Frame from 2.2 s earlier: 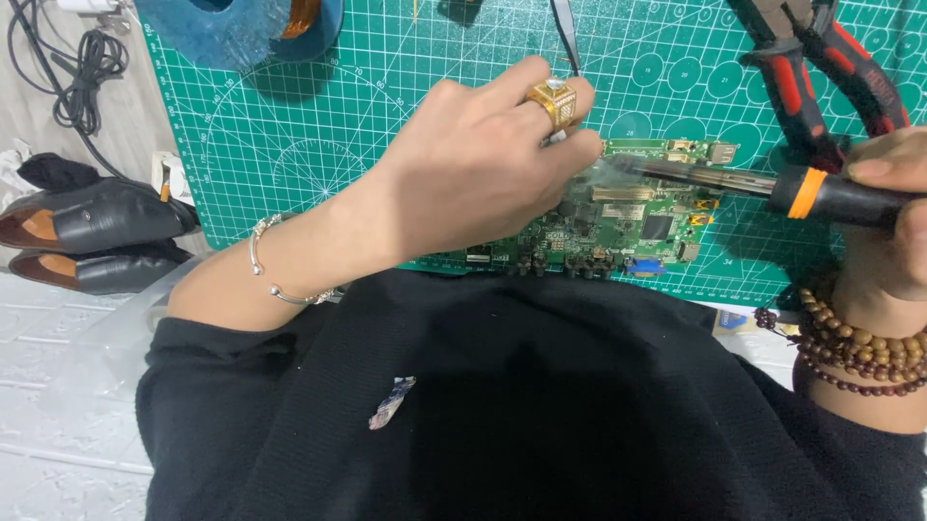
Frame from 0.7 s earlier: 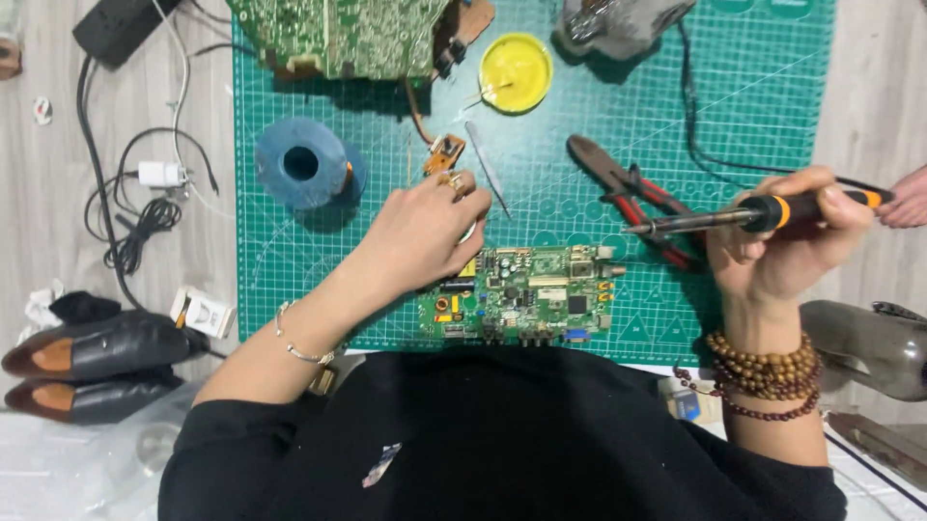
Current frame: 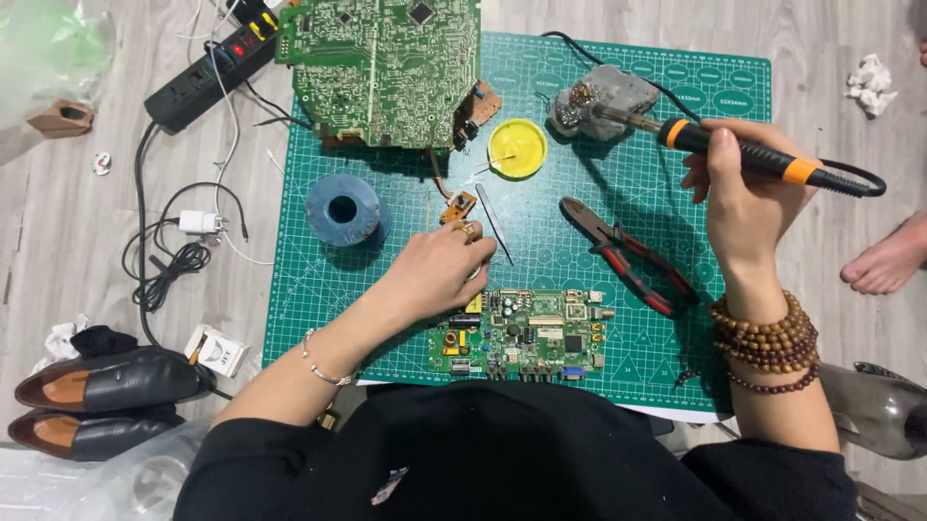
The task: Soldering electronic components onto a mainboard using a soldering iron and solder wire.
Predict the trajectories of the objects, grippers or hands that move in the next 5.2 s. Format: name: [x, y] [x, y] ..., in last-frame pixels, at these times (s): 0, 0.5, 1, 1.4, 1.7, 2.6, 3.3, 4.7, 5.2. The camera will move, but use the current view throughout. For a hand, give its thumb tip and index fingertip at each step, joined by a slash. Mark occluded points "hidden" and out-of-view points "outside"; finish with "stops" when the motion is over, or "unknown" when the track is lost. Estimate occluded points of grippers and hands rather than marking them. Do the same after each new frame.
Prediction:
black and orange soldering iron: [695, 139] [686, 138] [697, 128] [749, 126] [757, 135] [750, 150] [752, 143] [776, 148] [752, 137]
left hand: [480, 265]/[480, 252] [480, 264]/[480, 249] [480, 259]/[481, 245] [479, 258]/[479, 245] [479, 258]/[477, 246] [480, 259]/[478, 247] [478, 252]/[477, 241] [484, 247]/[483, 237] [494, 249]/[493, 235]
right hand: [716, 133]/[709, 126] [703, 132]/[697, 123] [711, 128]/[711, 116] [785, 115]/[778, 115] [800, 125]/[781, 137] [790, 141]/[772, 152] [782, 134]/[767, 144] [822, 141]/[805, 155] [801, 133]/[772, 130]

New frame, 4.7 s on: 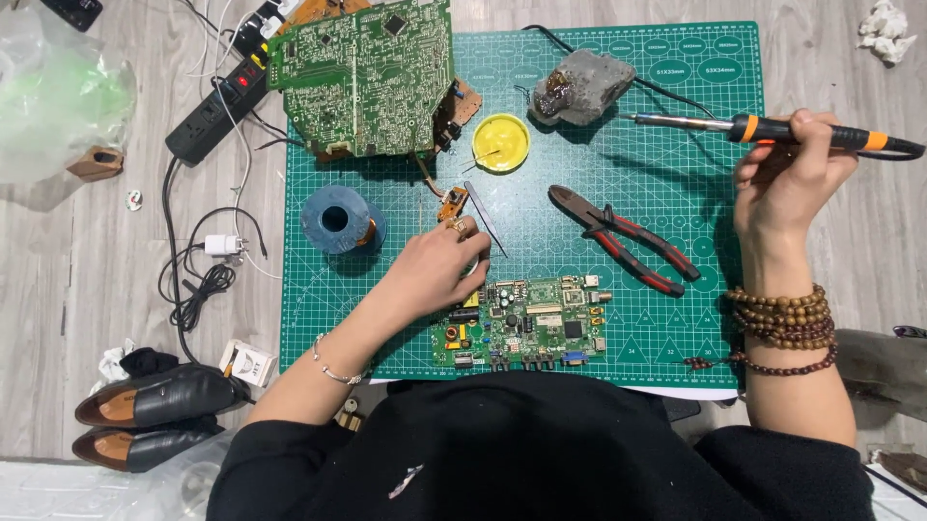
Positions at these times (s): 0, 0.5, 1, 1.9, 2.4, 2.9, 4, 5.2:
black and orange soldering iron: [762, 129] [731, 121] [763, 111] [772, 110] [772, 106] [772, 106] [761, 110] [767, 104]
left hand: [480, 260]/[478, 251] [490, 261]/[487, 247] [573, 197]/[579, 163] [607, 170]/[597, 139] [614, 143]/[606, 129] [578, 173]/[584, 134] [607, 155]/[595, 115] [595, 161]/[606, 120]
right hand: [808, 116]/[793, 132] [779, 111]/[751, 112] [815, 103]/[783, 103] [826, 102]/[790, 103] [829, 101]/[788, 102] [826, 101]/[786, 101] [813, 101]/[775, 105] [825, 103]/[783, 98]

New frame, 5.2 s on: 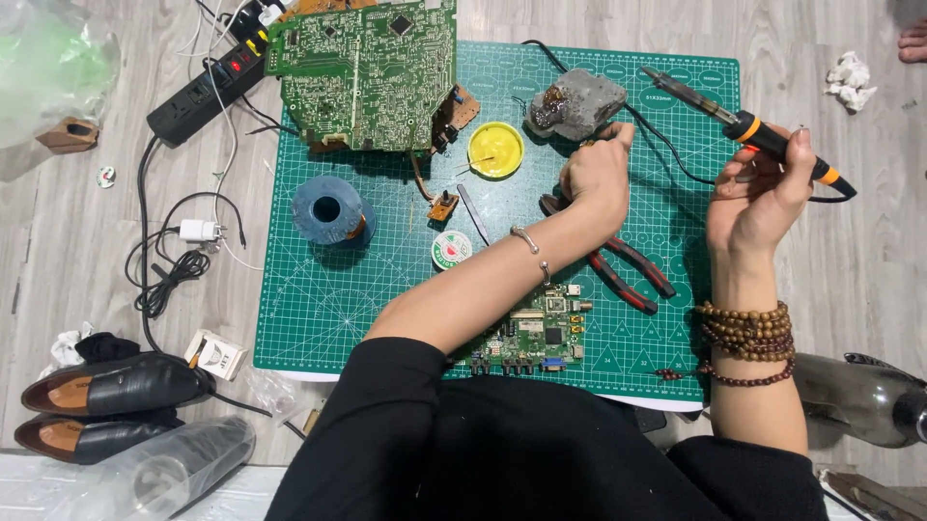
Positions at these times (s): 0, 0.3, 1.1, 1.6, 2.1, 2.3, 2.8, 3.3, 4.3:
black and orange soldering iron: [756, 133] [751, 134] [754, 126] [746, 131] [746, 136] [750, 125] [654, 131] [626, 130] [693, 141]
left hand: [587, 172]/[602, 133] [583, 174]/[602, 127] [620, 180]/[605, 162] [605, 161]/[599, 141] [611, 159]/[600, 148] [618, 208]/[611, 210] [652, 160]/[653, 143] [653, 149]/[659, 146] [724, 168]/[730, 147]
right hand: [809, 137]/[771, 129] [805, 139]/[767, 130] [807, 129]/[771, 124] [802, 131]/[762, 128] [799, 137]/[760, 132] [811, 132]/[770, 121] [714, 144]/[685, 128] [653, 164]/[653, 127] [601, 134]/[594, 119]

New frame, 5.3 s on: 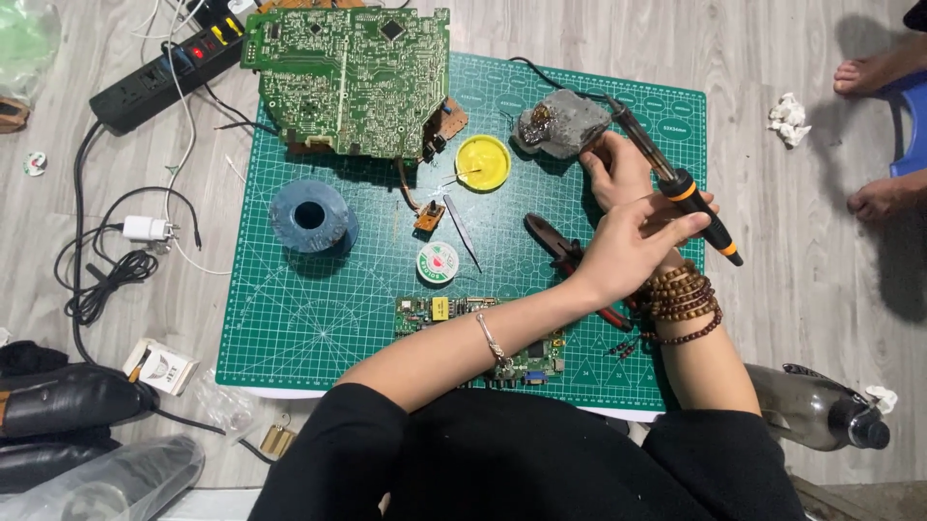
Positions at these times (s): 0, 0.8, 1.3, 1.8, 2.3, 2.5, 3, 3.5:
black and orange soldering iron: [682, 191] [684, 194] [683, 194] [670, 179] [655, 193] [656, 191] [645, 203] [642, 209]
left hand: [707, 214]/[706, 196] [709, 218]/[707, 201] [709, 220]/[707, 205] [689, 203]/[686, 201] [672, 209]/[672, 214] [664, 207]/[666, 211] [660, 247]/[647, 235] [607, 292]/[615, 279]
right hand: [585, 158]/[588, 155] [589, 158]/[588, 155] [589, 154]/[588, 153] [669, 187]/[640, 152] [717, 287]/[713, 284] [681, 251]/[702, 230] [662, 256]/[680, 244] [654, 264]/[674, 246]

